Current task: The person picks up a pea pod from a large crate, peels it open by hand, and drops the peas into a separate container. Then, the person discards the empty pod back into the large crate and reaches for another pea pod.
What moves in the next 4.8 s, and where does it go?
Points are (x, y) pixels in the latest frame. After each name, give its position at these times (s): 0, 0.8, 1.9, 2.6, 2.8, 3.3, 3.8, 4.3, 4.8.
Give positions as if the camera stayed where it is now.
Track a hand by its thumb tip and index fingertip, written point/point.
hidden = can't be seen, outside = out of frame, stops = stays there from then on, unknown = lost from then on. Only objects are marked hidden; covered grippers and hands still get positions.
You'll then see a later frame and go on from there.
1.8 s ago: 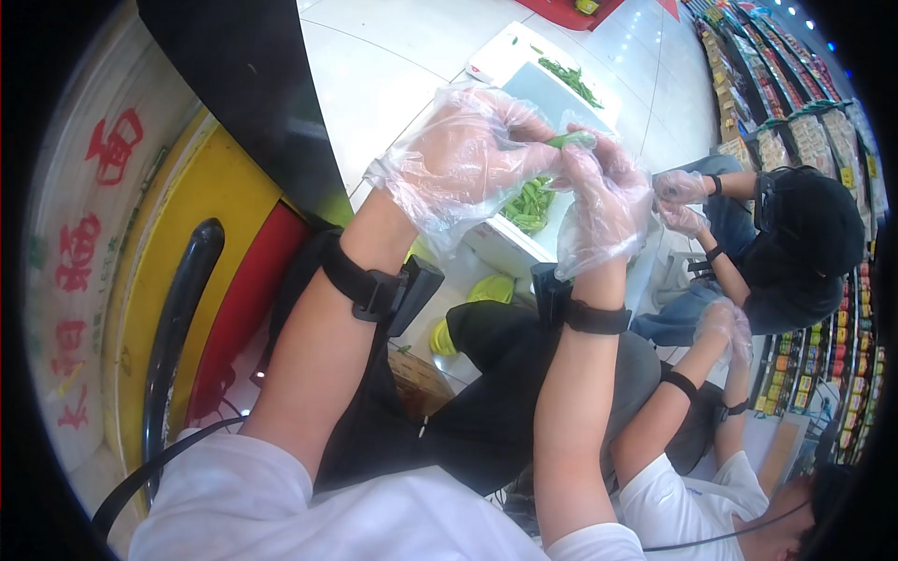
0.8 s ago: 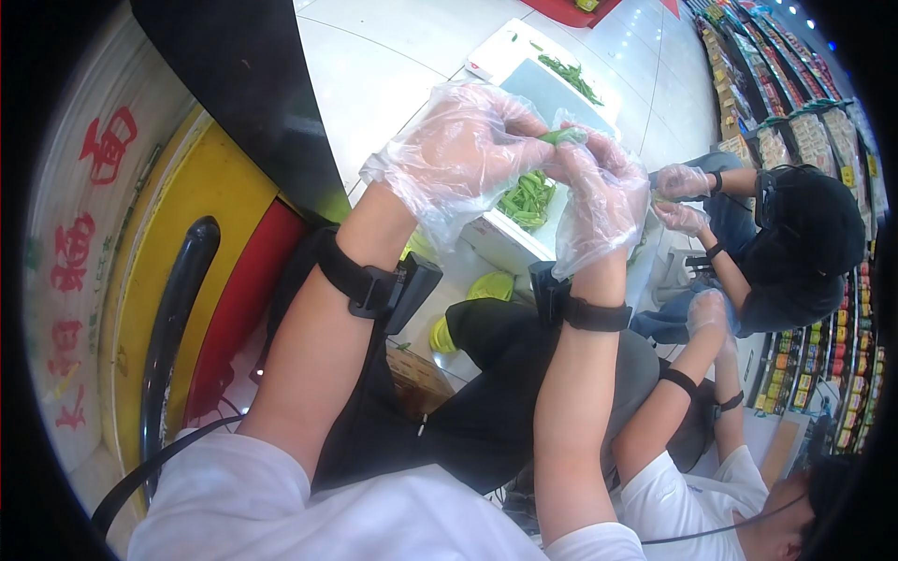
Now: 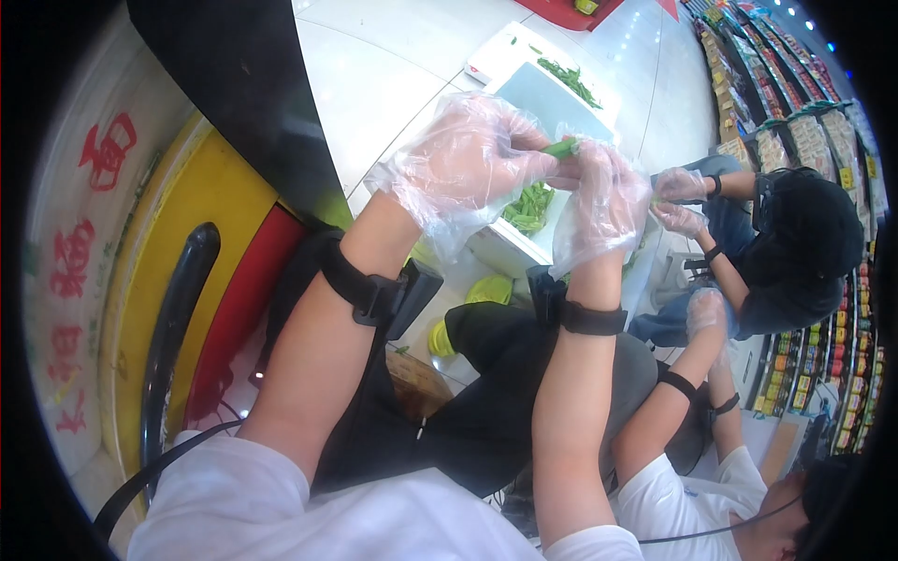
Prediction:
green pea pod: (560, 149) (564, 153) (559, 113) (552, 112) (550, 111) (532, 113) (530, 114) (543, 109) (530, 152)
left hand: (545, 164)/(542, 150) (555, 163)/(549, 150) (546, 110)/(541, 92) (535, 108)/(532, 93) (532, 106)/(527, 93) (515, 108)/(513, 96) (502, 101)/(512, 98) (521, 91)/(525, 89) (530, 133)/(527, 126)
right hand: (583, 139)/(568, 138) (576, 132)/(581, 122) (554, 144)/(567, 125) (551, 144)/(564, 128) (551, 145)/(563, 130) (536, 142)/(548, 127) (535, 146)/(547, 131) (543, 136)/(554, 122) (539, 153)/(545, 135)

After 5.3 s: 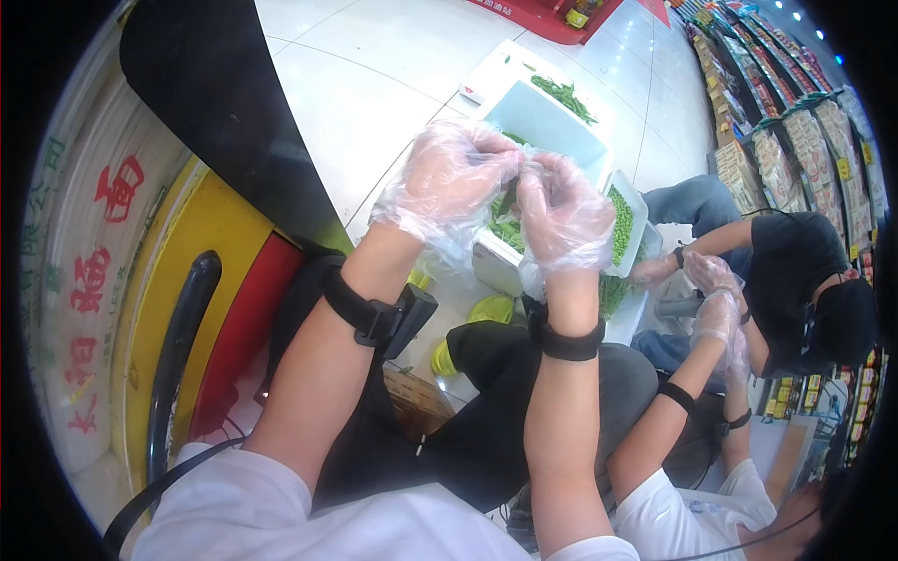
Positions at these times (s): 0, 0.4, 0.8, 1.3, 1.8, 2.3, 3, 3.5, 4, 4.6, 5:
left hand: (513, 162)/(509, 158) (512, 160)/(510, 156) (515, 169)/(512, 168) (510, 173)/(509, 170) (507, 170)/(503, 162) (508, 171)/(502, 169) (508, 166)/(500, 166) (517, 157)/(512, 156) (512, 170)/(504, 167) (506, 176)/(497, 172) (506, 152)/(505, 152)
right hand: (527, 174)/(530, 164) (527, 171)/(531, 160) (530, 181)/(534, 171) (529, 179)/(533, 171) (522, 180)/(522, 172) (521, 180)/(525, 175) (507, 194)/(522, 172) (518, 185)/(529, 165) (508, 194)/(524, 174) (501, 201)/(524, 186) (517, 180)/(536, 169)

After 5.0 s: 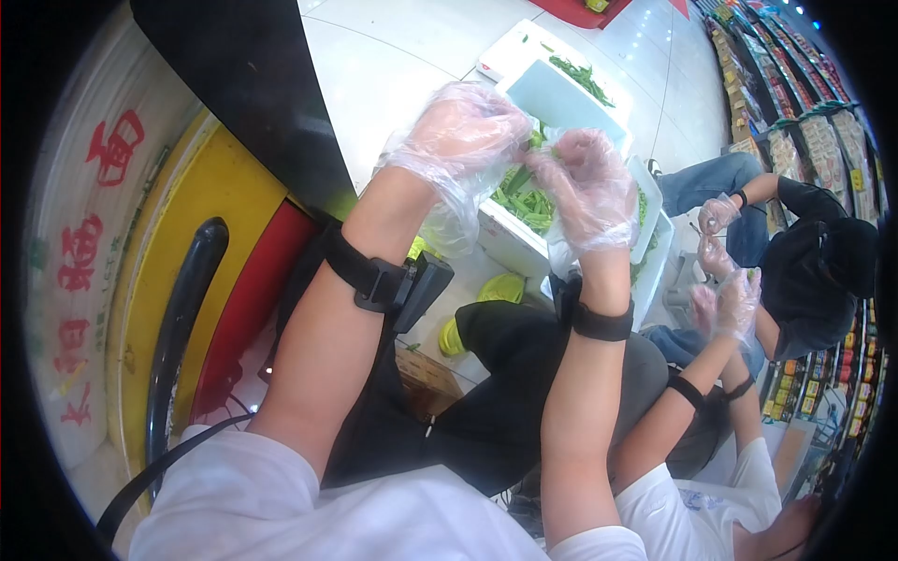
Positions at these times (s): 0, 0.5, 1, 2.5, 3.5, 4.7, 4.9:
green pea pod: (526, 161) (559, 141) (543, 155) (528, 150) (530, 155) (539, 164) (547, 163)
left hand: (524, 130)/(522, 130) (560, 127)/(564, 136) (530, 147)/(536, 142) (496, 109)/(506, 113) (505, 125)/(516, 118) (528, 152)/(525, 127) (535, 152)/(530, 129)
right hand: (534, 159)/(554, 150) (557, 148)/(568, 131) (545, 157)/(550, 145) (569, 162)/(573, 159) (560, 150)/(559, 150) (567, 162)/(570, 153) (569, 162)/(573, 153)

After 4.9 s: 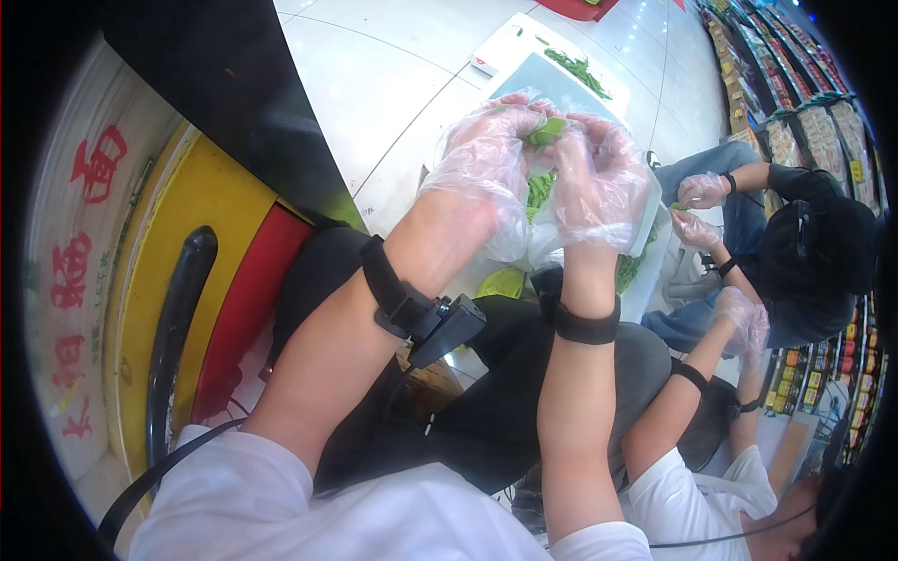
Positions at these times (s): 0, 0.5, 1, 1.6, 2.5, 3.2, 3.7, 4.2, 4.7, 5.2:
green pea pod: (544, 132) (546, 126) (536, 124) (548, 132) (554, 122) (539, 110) (542, 108) (546, 110) (543, 116) (548, 159)
left hand: (531, 120)/(526, 99) (534, 120)/(535, 105) (522, 114)/(530, 106) (535, 127)/(539, 113) (508, 105)/(508, 94) (503, 97)/(511, 84) (517, 109)/(515, 89) (508, 110)/(516, 89) (514, 119)/(514, 96) (520, 132)/(532, 125)
right hand: (567, 130)/(570, 122) (569, 127)/(574, 118) (565, 126)/(570, 117) (577, 136)/(577, 125) (606, 125)/(605, 117) (577, 114)/(577, 104) (582, 112)/(583, 103) (587, 111)/(588, 103) (590, 121)/(589, 111) (593, 151)/(593, 142)

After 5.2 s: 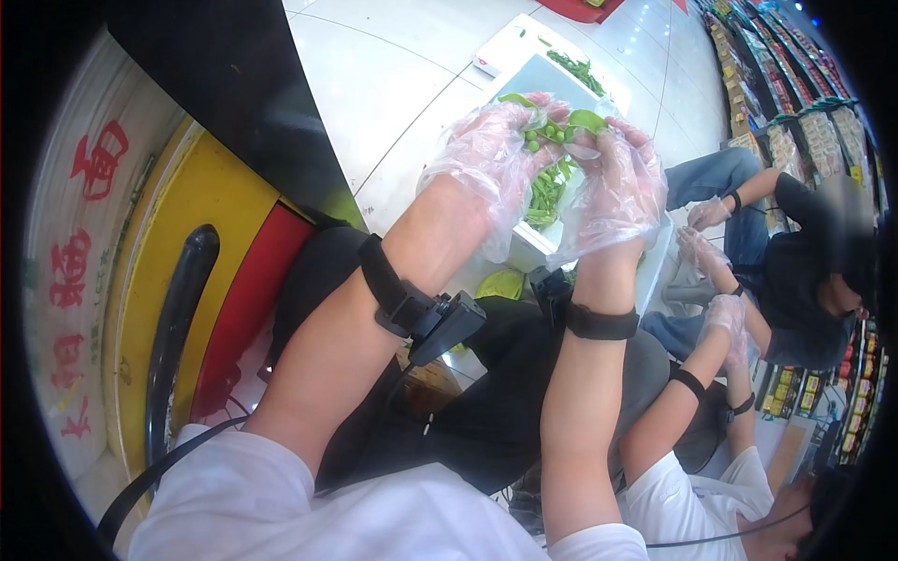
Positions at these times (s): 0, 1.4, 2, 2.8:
green pea pod: (558, 123) (549, 71) (548, 65) (556, 61)
left hand: (529, 93)/(541, 88) (529, 69)/(535, 53) (539, 78)/(537, 49) (549, 71)/(542, 45)
right hand: (608, 115)/(607, 108) (594, 75)/(596, 68) (597, 71)/(598, 65) (605, 68)/(605, 65)

